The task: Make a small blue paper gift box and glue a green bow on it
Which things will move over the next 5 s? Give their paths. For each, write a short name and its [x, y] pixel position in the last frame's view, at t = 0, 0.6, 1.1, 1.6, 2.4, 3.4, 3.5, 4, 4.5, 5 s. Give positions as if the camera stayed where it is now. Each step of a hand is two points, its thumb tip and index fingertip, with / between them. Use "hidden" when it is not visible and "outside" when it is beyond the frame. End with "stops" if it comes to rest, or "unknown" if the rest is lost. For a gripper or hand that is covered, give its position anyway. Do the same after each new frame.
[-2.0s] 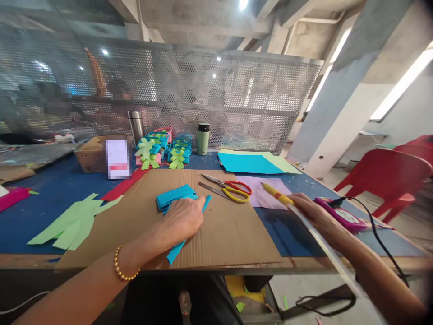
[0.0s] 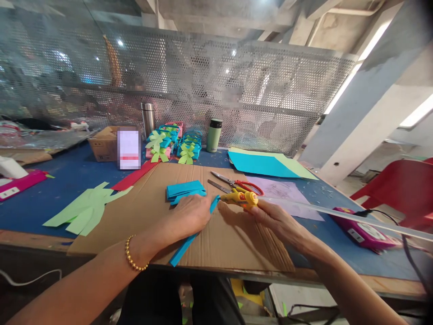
yellow hot glue gun: [242, 199] [241, 200] [240, 207] [237, 213] [236, 216] [231, 225] [228, 232] [226, 237] [220, 247] [217, 254]
long blue paper strip: [188, 242] [189, 242] [192, 239] [202, 223] [198, 227] [192, 237] [191, 239] [192, 236] [194, 232] [197, 232]
left hand: [204, 208]/[206, 209] [205, 207]/[206, 209] [203, 212]/[205, 217] [192, 227]/[191, 233] [188, 233]/[187, 239] [176, 247]/[173, 258] [175, 247]/[174, 259] [171, 249]/[167, 262] [168, 250]/[164, 265] [166, 249]/[163, 265]
right hand: [248, 208]/[244, 215] [247, 210]/[245, 218] [247, 217]/[244, 226] [245, 222]/[242, 229] [244, 226]/[238, 232] [241, 238]/[236, 241] [239, 243]/[235, 250] [236, 249]/[236, 259] [232, 262]/[231, 270] [229, 268]/[224, 272]

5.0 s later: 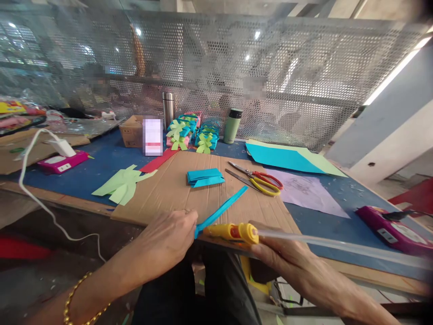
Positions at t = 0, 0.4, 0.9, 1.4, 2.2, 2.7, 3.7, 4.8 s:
yellow hot glue gun: [237, 233] [238, 233] [243, 233] [246, 231] [248, 228] [247, 228] hidden [310, 194]
long blue paper strip: [218, 213] [225, 215] [227, 212] [224, 211] [222, 210] [222, 210] [223, 210] [221, 213]
left hand: [190, 224]/[188, 237] [194, 221]/[189, 235] [198, 220]/[193, 233] [197, 219]/[190, 233] [198, 219]/[192, 233] [195, 223]/[198, 233] [205, 224]/[207, 234] [208, 224]/[208, 232]
right hand: [249, 245]/[243, 250] [252, 247]/[251, 260] [254, 248]/[252, 260] [256, 247]/[252, 257] [258, 244]/[254, 254] [257, 241]/[257, 255] unknown

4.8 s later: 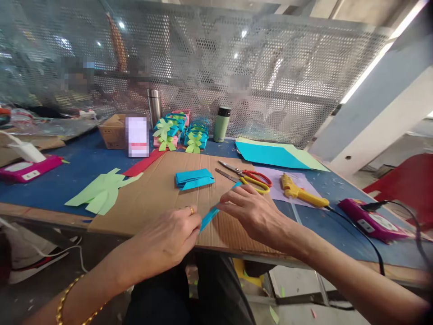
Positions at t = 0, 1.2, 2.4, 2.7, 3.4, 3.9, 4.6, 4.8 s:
long blue paper strip: [210, 216] [219, 207] [227, 199] [227, 199] [225, 199] [215, 212] [225, 218] [222, 211]
left hand: [198, 228]/[198, 236] [210, 214]/[211, 225] [214, 204]/[220, 211] [213, 204]/[220, 211] [209, 210]/[219, 214] [198, 236]/[202, 234] [186, 232]/[199, 235] [184, 222]/[194, 224]
right hand: [236, 206]/[217, 213] [243, 196]/[225, 202] [250, 185]/[238, 190] [250, 189]/[239, 193] [249, 195]/[233, 200] [248, 193]/[231, 197] [268, 192]/[253, 196] [269, 193]/[254, 196]

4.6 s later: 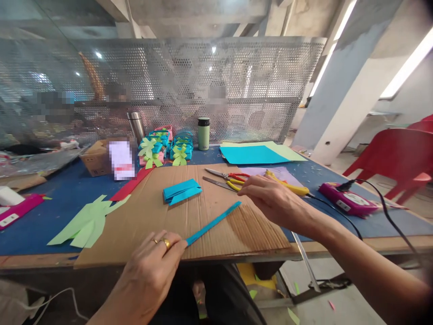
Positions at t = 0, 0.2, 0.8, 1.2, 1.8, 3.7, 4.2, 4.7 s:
yellow hot glue gun: [281, 183] [281, 183] [281, 183] [281, 183] [281, 183] hidden [245, 197] [239, 196]
folded blue paper box: [182, 190] [182, 190] [188, 189] [194, 191] [199, 192] [195, 192] stops
left hand: [176, 247]/[189, 247] [173, 236]/[183, 236] [178, 200]/[186, 190] [187, 199]/[193, 206] [185, 203]/[194, 204] [192, 206]/[199, 203] [192, 205]/[193, 214] [194, 207]/[187, 214]
right hand: [248, 191]/[237, 197] [249, 192]/[237, 197] [207, 189]/[203, 193] [209, 203]/[210, 212] [234, 198]/[222, 203] unknown

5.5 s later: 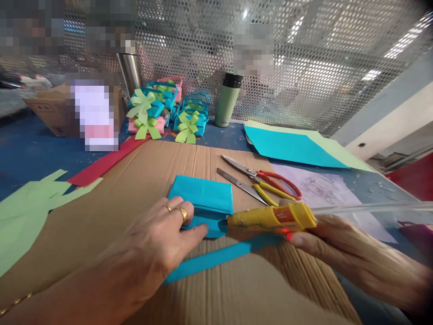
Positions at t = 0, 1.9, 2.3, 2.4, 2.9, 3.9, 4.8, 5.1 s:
yellow hot glue gun: [274, 219] [395, 218] [354, 211] [342, 206] [340, 212] stops
long blue paper strip: [220, 256] [220, 256] [220, 256] [220, 256] [206, 261] [235, 220] [259, 233] [262, 234]
left hand: [196, 222]/[188, 233] [189, 224]/[205, 228] [187, 218]/[203, 226] [189, 220]/[204, 227] [199, 230]/[205, 231] [194, 228]/[213, 230] [192, 227]/[209, 229] [192, 228]/[209, 230]
right hand: [290, 241]/[275, 224] [377, 236]/[347, 231] [367, 224]/[341, 200] [358, 220]/[335, 200] [259, 274]/[243, 282] [271, 239]/[252, 237] [249, 238]/[235, 233] [253, 240]/[236, 234]

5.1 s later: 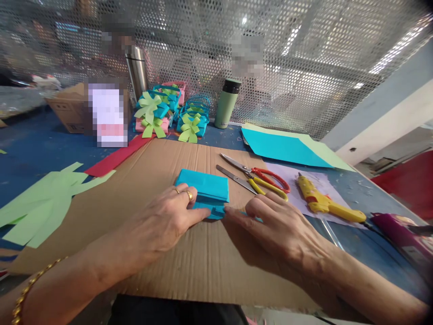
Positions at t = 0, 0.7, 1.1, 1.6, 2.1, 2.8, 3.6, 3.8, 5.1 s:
long blue paper strip: [254, 218] [233, 212] [231, 212] [252, 214] [250, 214] [245, 212] [242, 212] [242, 210] [297, 216]
left hand: [196, 212]/[210, 215] [197, 210]/[209, 212] [196, 211]/[217, 210] [198, 213]/[219, 212] [196, 212]/[218, 210] [194, 212]/[220, 209] [193, 212]/[220, 212] [200, 213]/[215, 216] [193, 214]/[218, 209]
right hand: [246, 220]/[233, 218] [240, 207]/[235, 210] [238, 209]/[234, 209] [238, 209]/[233, 209] [238, 210]/[233, 211] [238, 210]/[236, 212] [236, 221]/[231, 225] [235, 219]/[232, 225] [235, 223]/[228, 225]

